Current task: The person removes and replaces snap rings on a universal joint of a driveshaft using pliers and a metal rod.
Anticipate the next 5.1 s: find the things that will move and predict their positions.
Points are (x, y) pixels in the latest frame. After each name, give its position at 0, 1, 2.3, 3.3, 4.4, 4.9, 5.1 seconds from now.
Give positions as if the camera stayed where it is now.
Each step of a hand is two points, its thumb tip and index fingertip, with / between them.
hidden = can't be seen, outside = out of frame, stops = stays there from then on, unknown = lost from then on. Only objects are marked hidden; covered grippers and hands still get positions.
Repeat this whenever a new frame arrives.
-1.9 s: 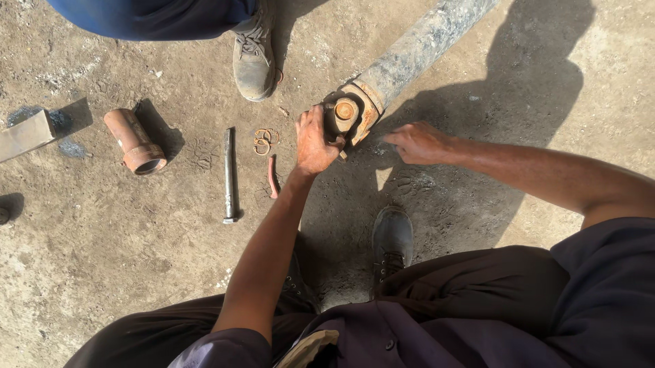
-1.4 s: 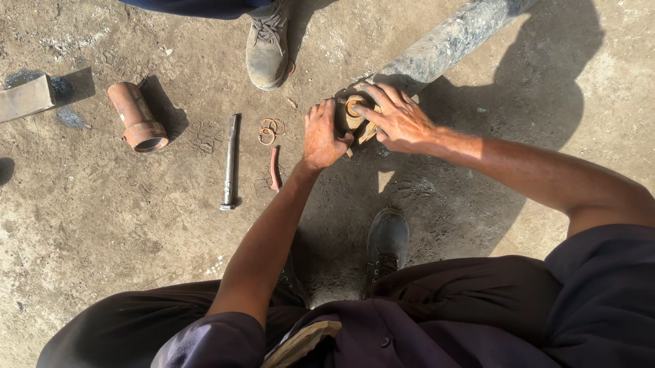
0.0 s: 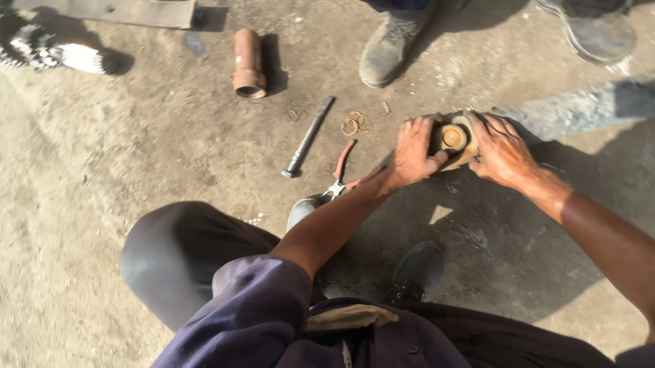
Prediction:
grey driveshaft with rusty universal joint: (542, 118) (533, 123) (573, 113) (564, 120) (571, 123) stops
left hand: (441, 155)/(434, 118) (432, 146)/(404, 147) (432, 147)/(411, 150) (433, 139)/(398, 125) (460, 164)/(449, 123) stops
right hand: (472, 164)/(474, 116) (465, 167)/(459, 114) (471, 165)/(465, 115) (478, 167)/(472, 117) stops

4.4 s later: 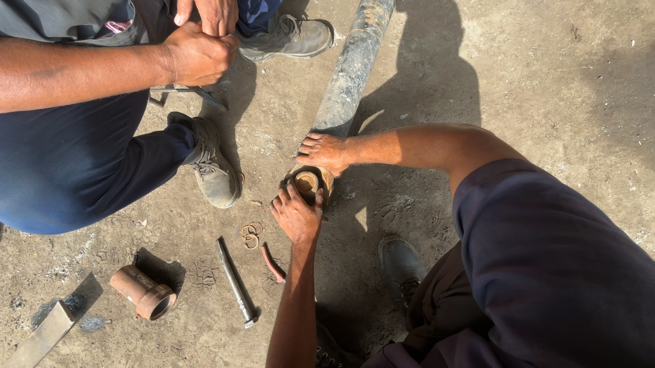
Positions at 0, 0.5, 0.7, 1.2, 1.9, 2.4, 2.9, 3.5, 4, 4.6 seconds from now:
grey driveshaft with rusty universal joint: (340, 102) (342, 101) (342, 100) (341, 97) (341, 97) (343, 96) (341, 93) (329, 112) (331, 100) (330, 100)
red-handled snap ring pliers: (274, 266) (274, 266) (274, 266) (274, 266) (274, 266) (274, 266) (274, 266) (274, 266) (247, 276) (211, 289)
left hand: (322, 194)/(286, 184) (322, 193)/(286, 184) (322, 194)/(286, 185) (322, 193)/(285, 184) (322, 194)/(286, 184) (323, 194)/(287, 184) (323, 193)/(288, 184) (306, 219)/(268, 214) (300, 252)/(290, 237) (234, 266)/(221, 265)
right hand: (339, 176)/(298, 159) (340, 177)/(298, 160) (340, 178)/(298, 160) (340, 177)/(297, 160) (339, 176)/(297, 159) (340, 175)/(298, 159) (340, 172)/(299, 157) (337, 176)/(295, 157) (338, 169)/(293, 148) (337, 166)/(292, 147)

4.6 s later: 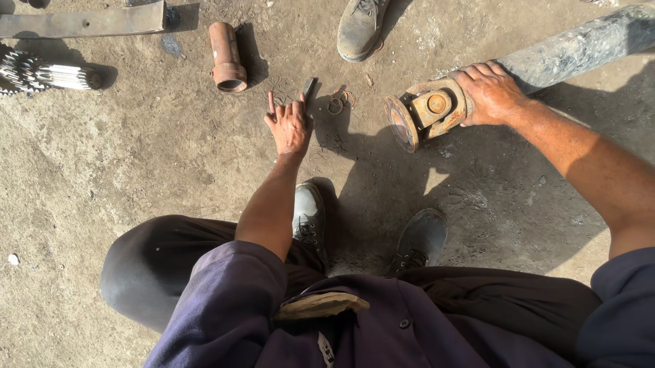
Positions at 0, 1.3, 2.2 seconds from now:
grey driveshaft with rusty universal joint: (532, 67) (519, 74) (566, 32)
left hand: (305, 112)/(297, 99) (364, 109)/(361, 103) (502, 115)/(528, 102)
right hand: (464, 127)/(455, 71) (452, 97)/(441, 81) (497, 205)/(516, 180)

